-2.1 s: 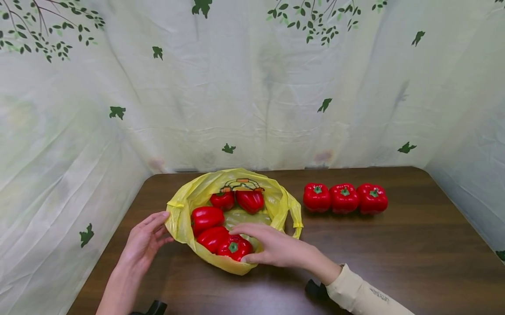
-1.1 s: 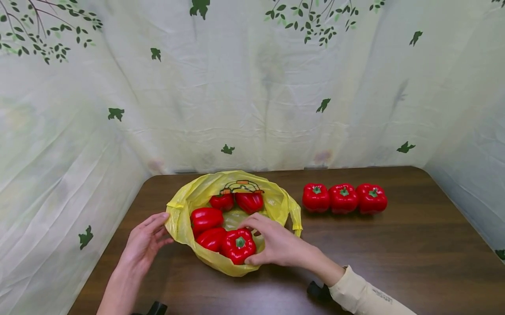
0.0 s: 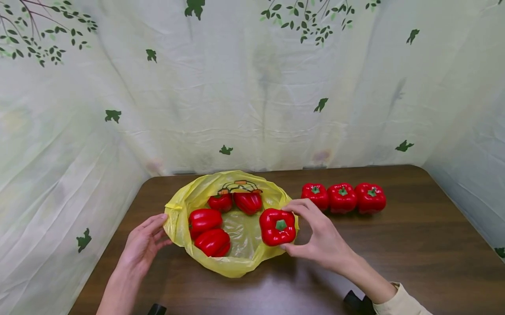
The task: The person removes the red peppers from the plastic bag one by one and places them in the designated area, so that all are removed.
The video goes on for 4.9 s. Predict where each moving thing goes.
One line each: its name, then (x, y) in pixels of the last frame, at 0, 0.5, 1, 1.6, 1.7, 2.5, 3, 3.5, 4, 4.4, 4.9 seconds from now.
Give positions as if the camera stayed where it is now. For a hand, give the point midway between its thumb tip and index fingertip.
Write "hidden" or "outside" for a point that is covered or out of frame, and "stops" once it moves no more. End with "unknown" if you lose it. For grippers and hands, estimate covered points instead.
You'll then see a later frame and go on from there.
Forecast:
red bell pepper: (278, 227) (307, 213) (334, 209) (366, 204) (369, 206) (402, 196) (410, 194) (409, 191) (405, 196) (402, 198) (400, 197)
right hand: (274, 228) (304, 217) (331, 212) (362, 210) (365, 211) (399, 198) (406, 195) (408, 190) (403, 193) (398, 194) (396, 192)

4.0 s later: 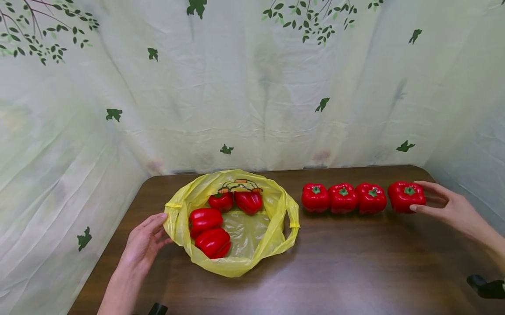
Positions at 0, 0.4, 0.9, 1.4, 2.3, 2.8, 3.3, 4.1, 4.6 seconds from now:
right hand: (405, 193) (399, 194) (397, 193) (398, 192) (378, 178) (342, 181) (306, 191) (255, 210) (229, 224)

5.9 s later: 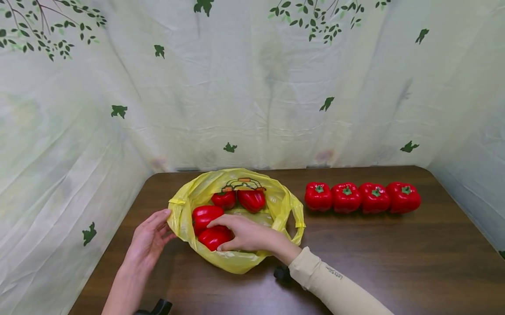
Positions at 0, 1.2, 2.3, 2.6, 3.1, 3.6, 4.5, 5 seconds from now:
red bell pepper: (215, 238) (219, 237) (228, 224) (231, 223) (244, 223) (268, 228) (312, 237) (324, 230)
right hand: (206, 239) (210, 236) (226, 222) (231, 222) (243, 224) (267, 228) (308, 238) (320, 231)

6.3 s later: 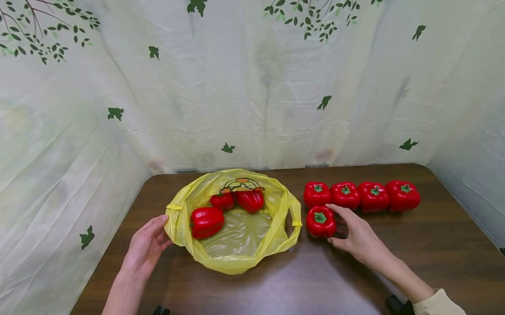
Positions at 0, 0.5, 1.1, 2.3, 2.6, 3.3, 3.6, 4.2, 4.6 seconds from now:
right hand: (319, 224) (323, 222) (303, 216) (245, 223) (237, 217) (207, 210) (198, 215) (192, 222) (195, 229)

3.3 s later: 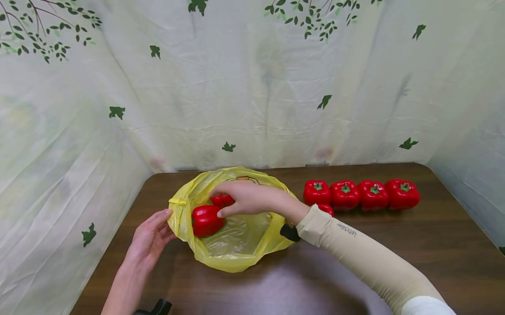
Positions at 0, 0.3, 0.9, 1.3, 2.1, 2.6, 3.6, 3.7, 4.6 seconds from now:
red bell pepper: (208, 220) (208, 220) (206, 223) (207, 225) (208, 226) (212, 226) (238, 213) (241, 213) (273, 210)
right hand: (208, 208) (198, 212) (193, 220) (195, 226) (200, 225) (205, 225) (236, 215) (239, 214) (271, 212)

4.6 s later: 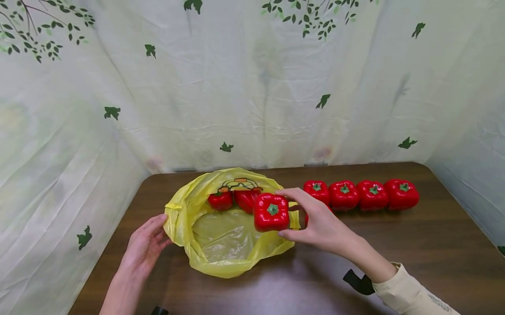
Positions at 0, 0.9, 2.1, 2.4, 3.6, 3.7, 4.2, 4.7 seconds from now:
red bell pepper: (271, 212) (315, 215) (358, 235) (360, 230) (352, 221) stops
right hand: (269, 214) (312, 217) (352, 235) (355, 230) (351, 219) (352, 218) (335, 210) (304, 211)

